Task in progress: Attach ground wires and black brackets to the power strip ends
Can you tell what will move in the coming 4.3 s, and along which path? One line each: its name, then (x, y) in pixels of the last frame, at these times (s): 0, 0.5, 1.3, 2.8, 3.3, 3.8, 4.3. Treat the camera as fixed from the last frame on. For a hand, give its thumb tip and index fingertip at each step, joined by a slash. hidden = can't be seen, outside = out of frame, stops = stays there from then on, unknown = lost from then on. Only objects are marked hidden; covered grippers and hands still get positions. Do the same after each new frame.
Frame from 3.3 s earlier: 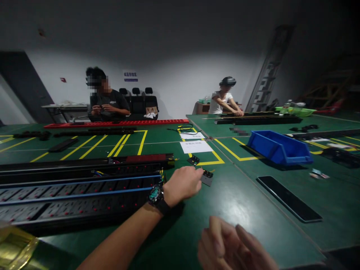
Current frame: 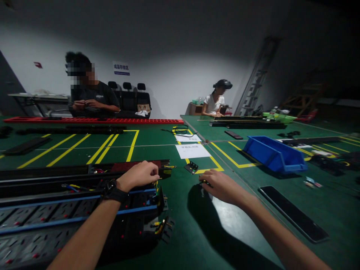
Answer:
black end bracket: (205, 183) (202, 188) (196, 187) (164, 186) stops
right hand: (202, 182)/(197, 184) (202, 192)/(193, 180) (197, 189)/(194, 175) (167, 181)/(162, 177) (168, 179)/(160, 174) stops

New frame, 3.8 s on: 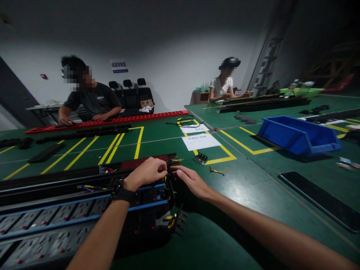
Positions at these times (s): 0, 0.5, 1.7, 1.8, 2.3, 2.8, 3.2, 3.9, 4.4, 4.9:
black end bracket: (172, 180) (171, 181) (169, 181) (168, 182) (169, 183) (169, 183) (169, 184) (172, 193) stops
yellow-green ground wire: (217, 172) (217, 172) (217, 172) (217, 172) (217, 172) (217, 172) (217, 172) (196, 166) (181, 162) (177, 162)
left hand: (165, 173)/(165, 176) (165, 172)/(165, 176) (161, 174)/(164, 174) (161, 172)/(164, 173) (161, 169)/(161, 173) (161, 174)/(162, 180) (161, 173)/(160, 179) stops
right hand: (176, 171)/(168, 169) (175, 172)/(168, 169) (174, 169)/(167, 164) (175, 169)/(168, 163) (176, 168)/(172, 166) (171, 180)/(162, 176) (176, 185)/(164, 176) (207, 168)/(200, 157) (191, 166)/(189, 165) (184, 162)/(182, 161)

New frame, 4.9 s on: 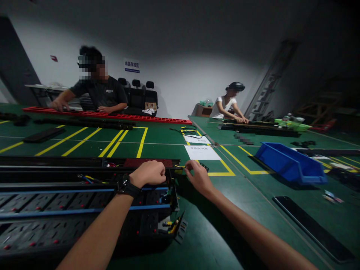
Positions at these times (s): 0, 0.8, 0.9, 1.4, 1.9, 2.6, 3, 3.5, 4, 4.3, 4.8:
black end bracket: (181, 231) (181, 231) (181, 231) (181, 231) (181, 231) (181, 231) (181, 231) (181, 231) (181, 231) (186, 227) (203, 219)
black end bracket: (205, 169) (205, 165) (206, 164) (189, 165) (188, 165) (189, 169) stops
yellow-green ground wire: (181, 168) (187, 174) stops
left hand: (162, 178)/(161, 180) (163, 176)/(160, 180) (163, 176)/(160, 180) (162, 176)/(160, 179) (162, 176)/(160, 180) (174, 164)/(168, 168) outside outside outside outside outside
right hand: (187, 169)/(185, 167) (201, 169)/(200, 165) (203, 169)/(201, 162) (191, 165)/(186, 164) (192, 164)/(187, 164) (187, 172)/(185, 169) (186, 172)/(184, 170) (188, 173)/(186, 167) (200, 184)/(196, 182) (192, 229)/(180, 212) (196, 219)/(197, 222)

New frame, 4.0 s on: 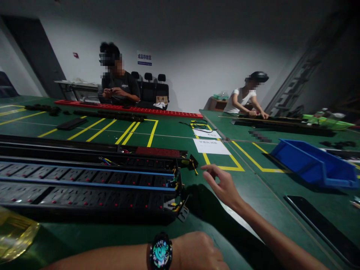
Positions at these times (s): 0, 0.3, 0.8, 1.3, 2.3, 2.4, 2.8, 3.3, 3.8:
black end bracket: (183, 213) (189, 209) (205, 204) (227, 172) (225, 175) stops
black end bracket: (193, 162) (193, 162) (193, 162) (193, 162) (193, 160) (195, 159) (203, 158) stops
yellow-green ground wire: (193, 167) (193, 167) (193, 167) (193, 167) (193, 167) (193, 167) (193, 167) (192, 165) (206, 164)
left hand: outside outside outside outside outside/(208, 265) outside/(205, 263) outside/(205, 265) outside/(207, 267) outside
right hand: (204, 174)/(200, 172) (193, 211)/(183, 195) (197, 203)/(199, 206) (226, 170)/(225, 167) (198, 162)/(198, 164) (201, 160)/(201, 162) (203, 162)/(204, 165) (193, 167)/(194, 172) (199, 164)/(198, 163)

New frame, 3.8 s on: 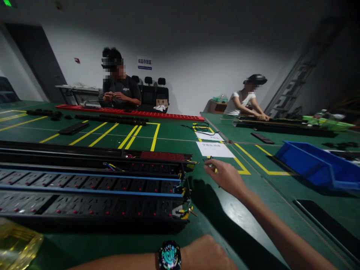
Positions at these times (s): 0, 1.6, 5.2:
yellow-green ground wire: (213, 168) (220, 171) (220, 171)
right hand: (206, 168)/(204, 167) (200, 181)/(198, 173) (188, 211)/(184, 211)

